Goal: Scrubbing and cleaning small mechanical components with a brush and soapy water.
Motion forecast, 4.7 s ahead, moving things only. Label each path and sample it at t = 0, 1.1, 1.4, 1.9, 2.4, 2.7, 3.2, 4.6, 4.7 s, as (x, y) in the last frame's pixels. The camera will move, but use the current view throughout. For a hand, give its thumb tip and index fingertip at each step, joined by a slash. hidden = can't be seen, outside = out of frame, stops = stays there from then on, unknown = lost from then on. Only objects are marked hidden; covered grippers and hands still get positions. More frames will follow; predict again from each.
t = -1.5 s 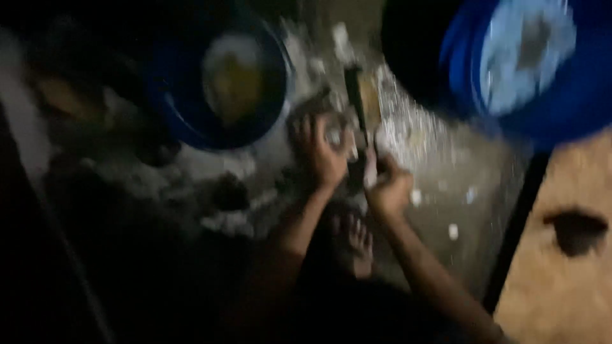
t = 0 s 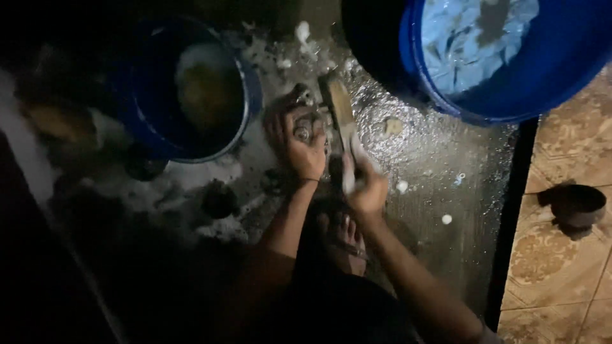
wooden scrub brush: (346, 129) (379, 132) (357, 132) (363, 130) (384, 147) (385, 150) (350, 134) (350, 158) (344, 134)
metal housing with round opening: (308, 122) (308, 120) (307, 125) (323, 129) (335, 128) (337, 132) (313, 146) (315, 133) (316, 138)
left hand: (320, 118)/(290, 107) (328, 130)/(293, 111) (321, 150)/(304, 108) (318, 146)/(332, 126) (339, 158)/(345, 129) (352, 164)/(334, 103) (351, 160)/(314, 123) (333, 155)/(305, 117) (332, 157)/(304, 119)
right hand: (352, 170)/(354, 160) (370, 155)/(371, 152) (359, 160)/(363, 160) (361, 159)/(364, 156) (383, 178)/(384, 166) (387, 189)/(392, 174) (355, 183)/(362, 151) (354, 182)/(352, 173) (344, 161)/(342, 168)

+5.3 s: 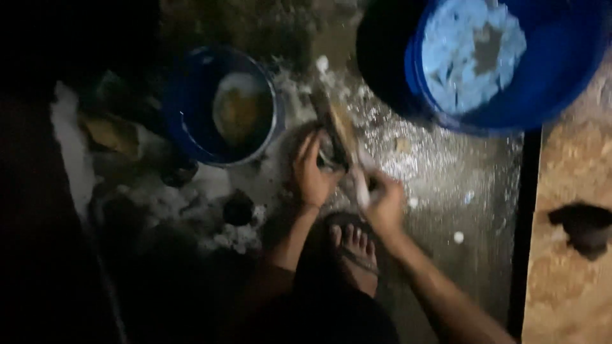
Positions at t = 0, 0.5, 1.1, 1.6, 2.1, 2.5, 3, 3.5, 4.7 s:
wooden scrub brush: (349, 148) (361, 166) (349, 118) (366, 152) (333, 117) (347, 119) (375, 161) (340, 123) hidden
metal housing with round opening: (329, 149) (330, 148) (334, 147) (330, 152) (330, 151) (339, 153) (332, 155) (334, 150) (318, 156)
left hand: (342, 172)/(320, 135) (344, 172)/(320, 135) (345, 173)/(319, 136) (348, 167)/(322, 135) (347, 166)/(322, 134) (349, 173)/(327, 137) (347, 170)/(322, 137) (346, 167)/(323, 134) (348, 167)/(301, 138)
right hand: (357, 177)/(358, 190) (361, 185)/(362, 193) (361, 173)/(366, 183) (378, 168)/(374, 156) (353, 140)/(358, 141) (362, 144)/(366, 142) (387, 173)/(387, 163) (367, 164)/(366, 152) (237, 99)/(251, 102)

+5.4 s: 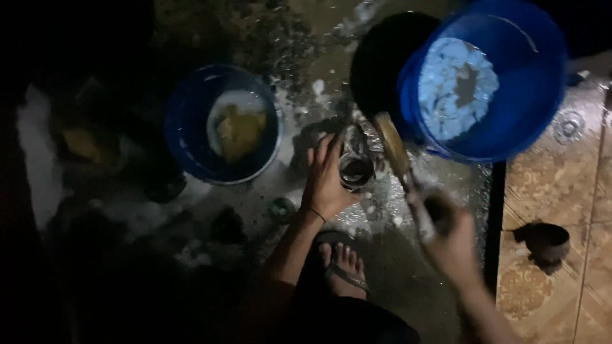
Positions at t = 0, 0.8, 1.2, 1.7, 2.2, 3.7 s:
wooden scrub brush: (404, 172) (371, 194) (376, 189) (360, 163) (362, 176) (355, 172)
metal housing with round opening: (356, 162) (331, 164) (325, 158) (325, 157) (323, 161) (319, 167)
left hand: (358, 198)/(341, 137) (352, 183)/(324, 130) (340, 181)/(310, 130) (338, 186)/(313, 137) (339, 183)/(303, 139) (336, 191)/(304, 142)
right hand: (400, 203)/(404, 196) (377, 201)/(369, 208) (376, 195)/(371, 211) (367, 186)/(365, 194) (363, 197)/(366, 206) (364, 187)/(361, 186)

